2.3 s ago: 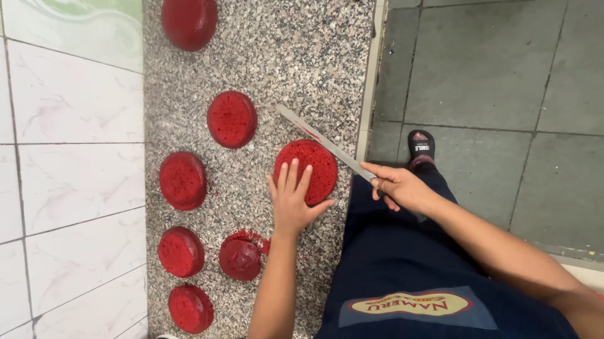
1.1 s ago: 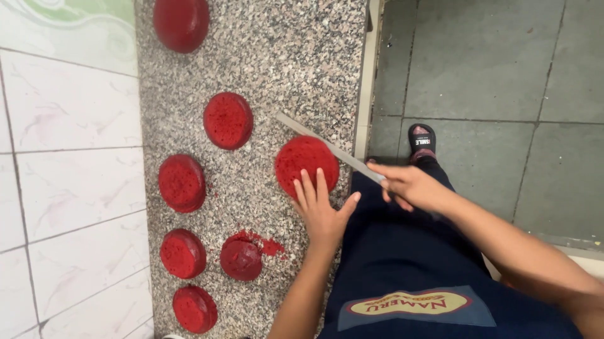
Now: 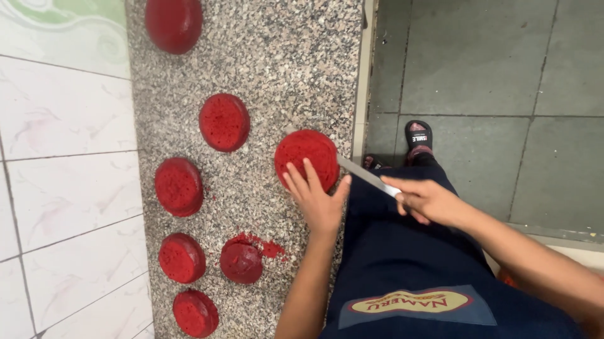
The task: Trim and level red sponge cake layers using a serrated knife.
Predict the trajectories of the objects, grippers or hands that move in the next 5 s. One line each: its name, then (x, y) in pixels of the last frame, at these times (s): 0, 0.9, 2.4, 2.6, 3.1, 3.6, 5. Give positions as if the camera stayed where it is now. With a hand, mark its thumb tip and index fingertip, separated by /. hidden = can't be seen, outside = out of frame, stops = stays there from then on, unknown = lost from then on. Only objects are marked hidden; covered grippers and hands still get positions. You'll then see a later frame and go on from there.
long serrated knife: (366, 176) (337, 162) (364, 180) (364, 172) (360, 172) (337, 179) (396, 155)
flat red cake layer: (307, 162) (296, 156) (298, 148) (302, 144) (296, 138) (298, 137) (304, 137)
round red cake layer: (224, 122) (224, 122) (224, 122) (224, 122) (224, 122) (224, 122) (238, 121)
left hand: (349, 179)/(305, 160) (326, 179)/(298, 150) (333, 170)/(293, 145) (347, 174)/(301, 145) (317, 163)/(271, 146) (318, 164)/(269, 148) (233, 117)/(206, 117)
right hand: (403, 199)/(384, 180) (367, 178)/(350, 164) (393, 200)/(376, 182) (387, 191)/(372, 173) (386, 192)/(369, 172) (364, 194)/(347, 179) (427, 186)/(414, 161)

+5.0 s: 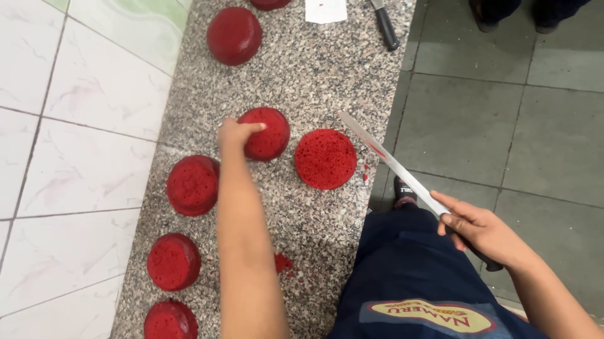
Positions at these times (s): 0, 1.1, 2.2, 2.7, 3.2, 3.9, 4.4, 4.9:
long serrated knife: (415, 186) (415, 176) (415, 160) (370, 173) (337, 212) (352, 119) (370, 138) (386, 156)
flat red cake layer: (325, 158) (325, 158) (283, 157) (212, 115) stops
round red cake layer: (263, 134) (325, 153) (281, 151) (210, 110) stops
thick red sponge cake: (234, 36) (234, 36) (234, 36) (234, 36) (234, 36) (234, 36) (234, 36) (231, 20)
left hand: (260, 129)/(233, 124) (309, 149)/(304, 145) (263, 161)/(262, 145) (191, 111)/(190, 104) (207, 175)/(174, 174) (244, 257)/(224, 251) (219, 195)/(196, 187) outside
right hand: (443, 218)/(431, 195) (436, 203)/(426, 181) (435, 192)/(431, 169) (412, 213)/(394, 189) (387, 226)/(359, 213) (371, 137)/(358, 118) (358, 234)/(325, 226) (425, 191)/(413, 168)

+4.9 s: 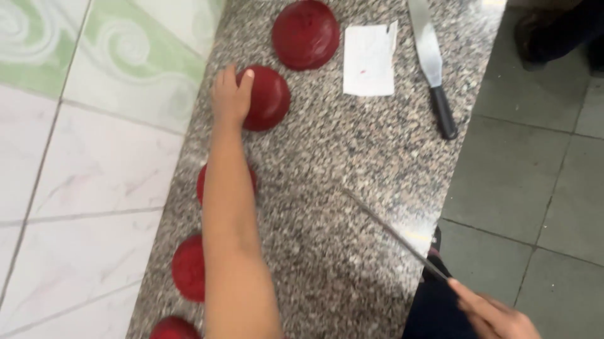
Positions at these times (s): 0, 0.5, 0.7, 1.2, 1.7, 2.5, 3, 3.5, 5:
long serrated knife: (422, 259) (440, 249) (422, 277) (384, 279) (391, 287) (385, 287) (381, 280) (407, 313) (371, 280)
thick red sponge cake: (259, 98) (321, 196) (354, 269) (345, 269) (346, 268) (348, 275) (348, 288) (350, 279) (332, 259)
left hand: (249, 74)/(233, 62) (309, 175)/(299, 164) (326, 273)/(312, 259) (372, 311)/(349, 268) (376, 305)/(347, 265) (366, 323)/(342, 272) outside/(338, 309) (372, 328)/(336, 282) (371, 293)/(317, 276)
right hand: (469, 313)/(456, 286) (470, 296)/(465, 268) (449, 314)/(437, 285) (409, 308)/(395, 282) (418, 319)/(403, 292) (416, 316)/(400, 290) (411, 305)/(395, 281) outside/(433, 325) (402, 307)/(386, 284)

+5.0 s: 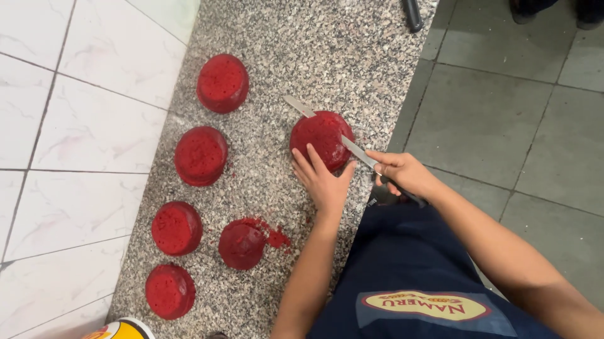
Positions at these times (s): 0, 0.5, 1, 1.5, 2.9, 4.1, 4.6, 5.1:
long serrated knife: (355, 150) (369, 178) (368, 172) (345, 194) (338, 201) (355, 177) stops
thick red sponge cake: (322, 142) (323, 139) (325, 130) stops
thin dark red cake trimming: hidden hidden (333, 126) (342, 123) (209, 330) (231, 281) (231, 289) (233, 238)
left hand: (354, 163)/(308, 144) (350, 160)/(306, 142) (316, 164)/(286, 144) (362, 142)/(329, 107) (207, 290)/(203, 273) (231, 278)/(209, 278) (229, 285)/(212, 284) (245, 238)/(214, 236)
right hand: (380, 169)/(368, 155) (394, 196)/(381, 180) (396, 193)/(381, 177) (388, 209)/(366, 197) (371, 217)/(355, 201) (386, 204)/(374, 184) stops

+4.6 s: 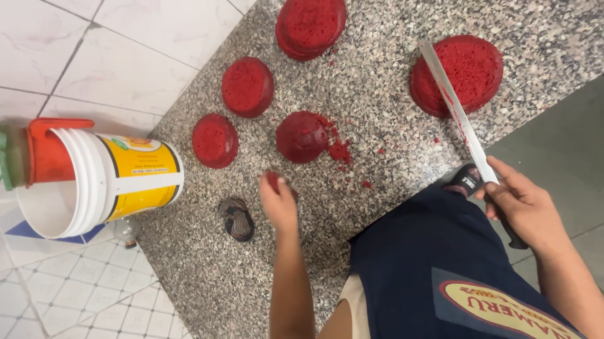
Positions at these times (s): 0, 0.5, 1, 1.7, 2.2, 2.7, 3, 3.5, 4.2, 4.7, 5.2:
long serrated knife: (474, 146) (472, 143) (507, 118) (501, 132) (491, 136) (486, 134) (486, 166) (488, 148) (481, 179) (492, 141) (480, 142)
thick red sponge cake: (456, 76) (456, 76) (456, 76) (430, 120) (422, 124) (429, 120) (433, 121) (422, 120) (438, 118) (437, 106) (444, 98)
thin dark red cake trimming: (279, 186) (306, 140) (318, 146) stops
left hand: (281, 180)/(266, 172) (320, 145)/(291, 128) (428, 98)/(423, 74) (464, 111)/(447, 75) (434, 166)/(452, 115) (448, 158)/(459, 111) (460, 160)/(460, 110) (436, 159)/(444, 110) (464, 156)/(456, 107) (436, 147)/(450, 96) (444, 141)/(451, 90)
right hand: (491, 185)/(487, 160) (490, 188)/(488, 160) (512, 170)/(517, 139) (512, 168)/(505, 144) (504, 170)/(497, 147) (501, 163)/(492, 140) (504, 205)/(498, 181) (507, 181)/(498, 154) (500, 216)/(493, 191) (505, 173)/(499, 148) (493, 175)/(487, 150)

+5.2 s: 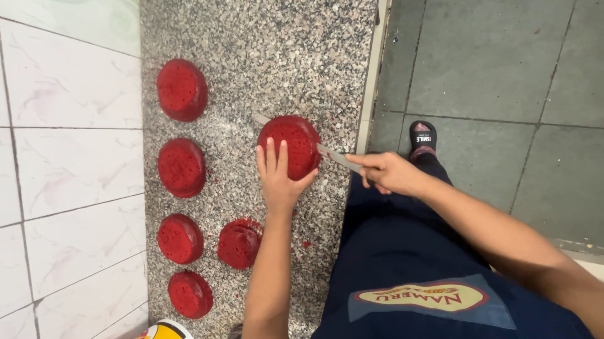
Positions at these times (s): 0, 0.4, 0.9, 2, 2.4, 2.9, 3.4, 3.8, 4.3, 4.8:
long serrated knife: (335, 157) (358, 157) (370, 165) (335, 170) (341, 204) (343, 195) (386, 143) (354, 145) (346, 155) (345, 157)
thick red sponge cake: (289, 148) (301, 148) (293, 144) (296, 141) (300, 141) (300, 141) (300, 141) (298, 164) stops
round red cake layer: hidden hidden hidden hidden (297, 139) (302, 112) (286, 35) stops
left hand: (316, 173)/(284, 144) (348, 178)/(301, 154) (317, 173)/(285, 139) (318, 165)/(272, 142) (287, 143)/(251, 134) (283, 105)/(284, 90) (275, 80)/(274, 71) (282, 140)/(278, 139) (326, 200)/(298, 162) (325, 193)/(299, 161)
right hand: (363, 172)/(346, 157) (395, 179)/(377, 161) (408, 182)/(387, 165) (364, 185)/(343, 167) (371, 210)/(345, 200) (385, 205)/(357, 192) (421, 175)/(408, 153) (382, 167)/(368, 150) (374, 173)/(358, 157) (374, 176)/(358, 160)

